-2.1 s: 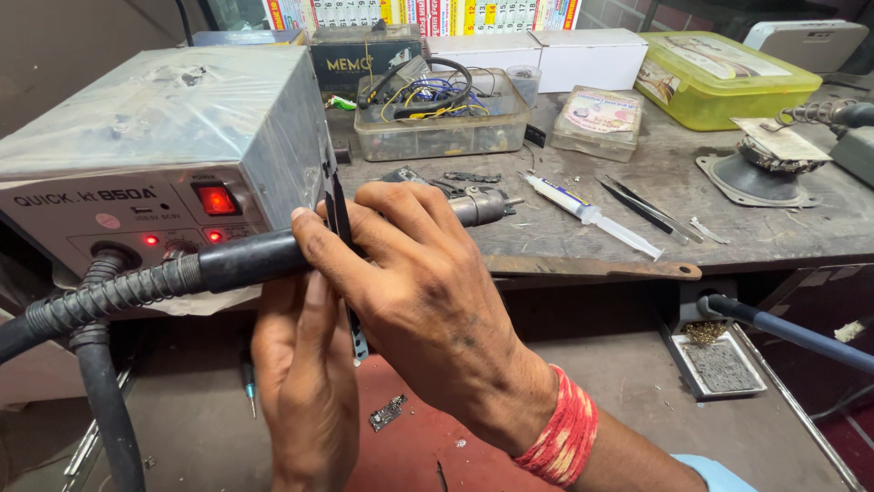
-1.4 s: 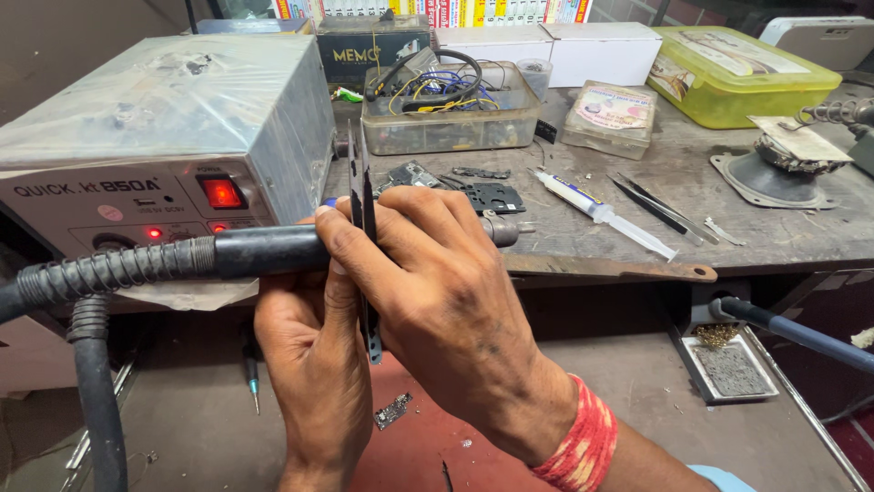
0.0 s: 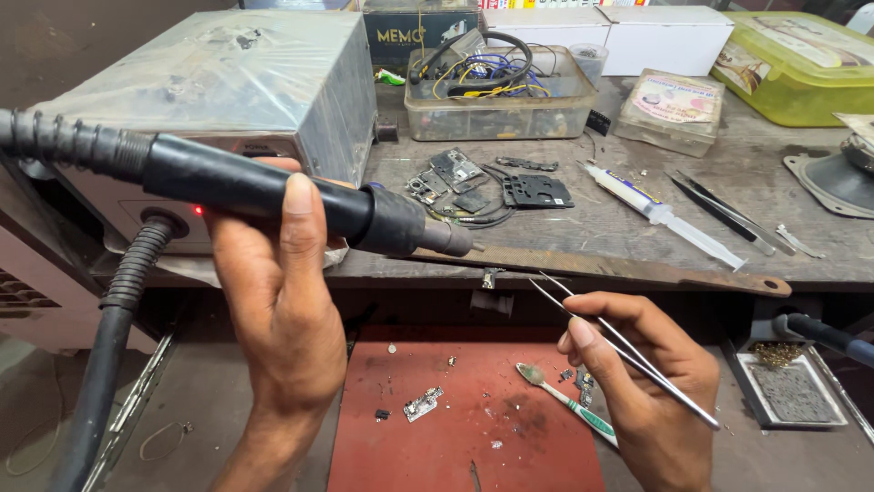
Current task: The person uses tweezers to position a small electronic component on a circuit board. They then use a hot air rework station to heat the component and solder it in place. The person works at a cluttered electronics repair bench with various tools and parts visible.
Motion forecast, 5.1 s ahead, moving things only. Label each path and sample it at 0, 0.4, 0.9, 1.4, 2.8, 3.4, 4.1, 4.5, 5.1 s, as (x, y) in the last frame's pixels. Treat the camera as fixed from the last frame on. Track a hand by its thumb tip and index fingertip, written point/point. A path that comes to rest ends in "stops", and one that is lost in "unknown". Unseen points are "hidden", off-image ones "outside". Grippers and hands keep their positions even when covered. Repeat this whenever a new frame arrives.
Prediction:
black hot air gun handpiece: (273, 194) (290, 179) (312, 152) (344, 129) (381, 89) (382, 76) (366, 72) (366, 53) (375, 51)
silver metal tweezers: (623, 350) (612, 347) (621, 335) (616, 334) (613, 337) (613, 336) (617, 339) (611, 339) (598, 343)
left hand: (293, 195)/(294, 178) (319, 174)/(313, 159) (347, 154)/(337, 149) (376, 123)/(362, 120) (412, 63)/(390, 78) (411, 60)/(399, 71) (403, 41)/(383, 104) (403, 19)/(381, 89) (415, 16)/(397, 79)

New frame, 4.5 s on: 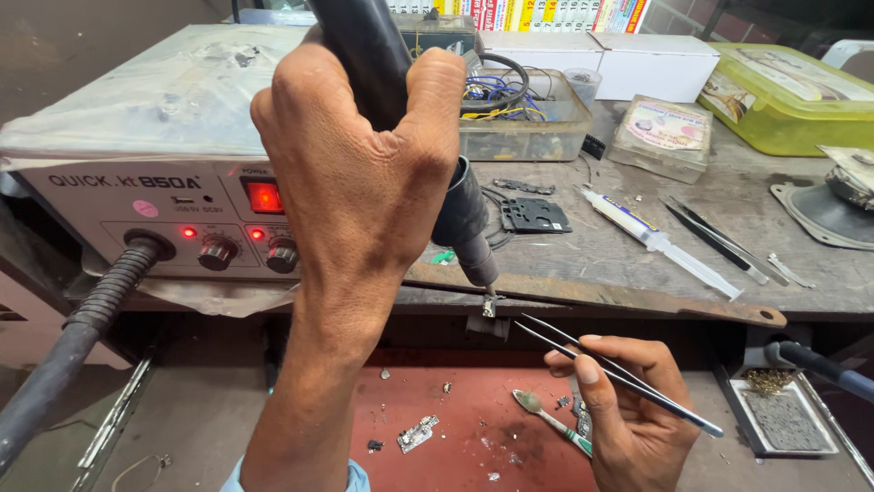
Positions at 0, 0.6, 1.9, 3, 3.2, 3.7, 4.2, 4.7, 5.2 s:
black hot air gun handpiece: (384, 89) (392, 87) (408, 92) (430, 100) stops
silver metal tweezers: (619, 374) (605, 378) (576, 394) (571, 382) stops
left hand: (424, 57)/(398, 126) (437, 54)/(414, 115) (452, 67)/(425, 127) (472, 81)/(446, 135) (471, 82)/(441, 137) (470, 88)/(445, 145) stops
right hand: (585, 362)/(593, 342) (570, 367)/(580, 343) (538, 372)/(560, 344) (530, 362)/(552, 336) stops

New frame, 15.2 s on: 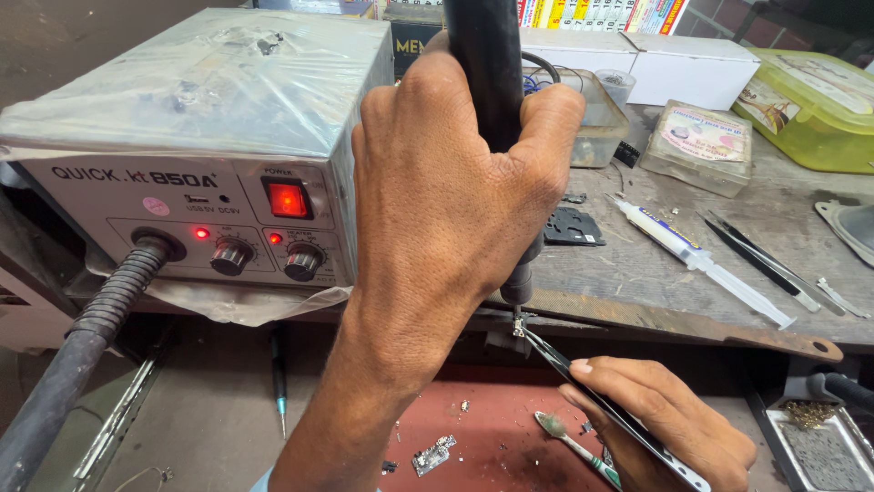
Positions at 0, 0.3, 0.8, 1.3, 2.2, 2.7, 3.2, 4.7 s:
left hand: (538, 95)/(514, 132) (536, 95)/(512, 138) (537, 99)/(513, 137) (539, 93)/(511, 136) (553, 93)/(514, 150) (553, 88)/(507, 148) stops

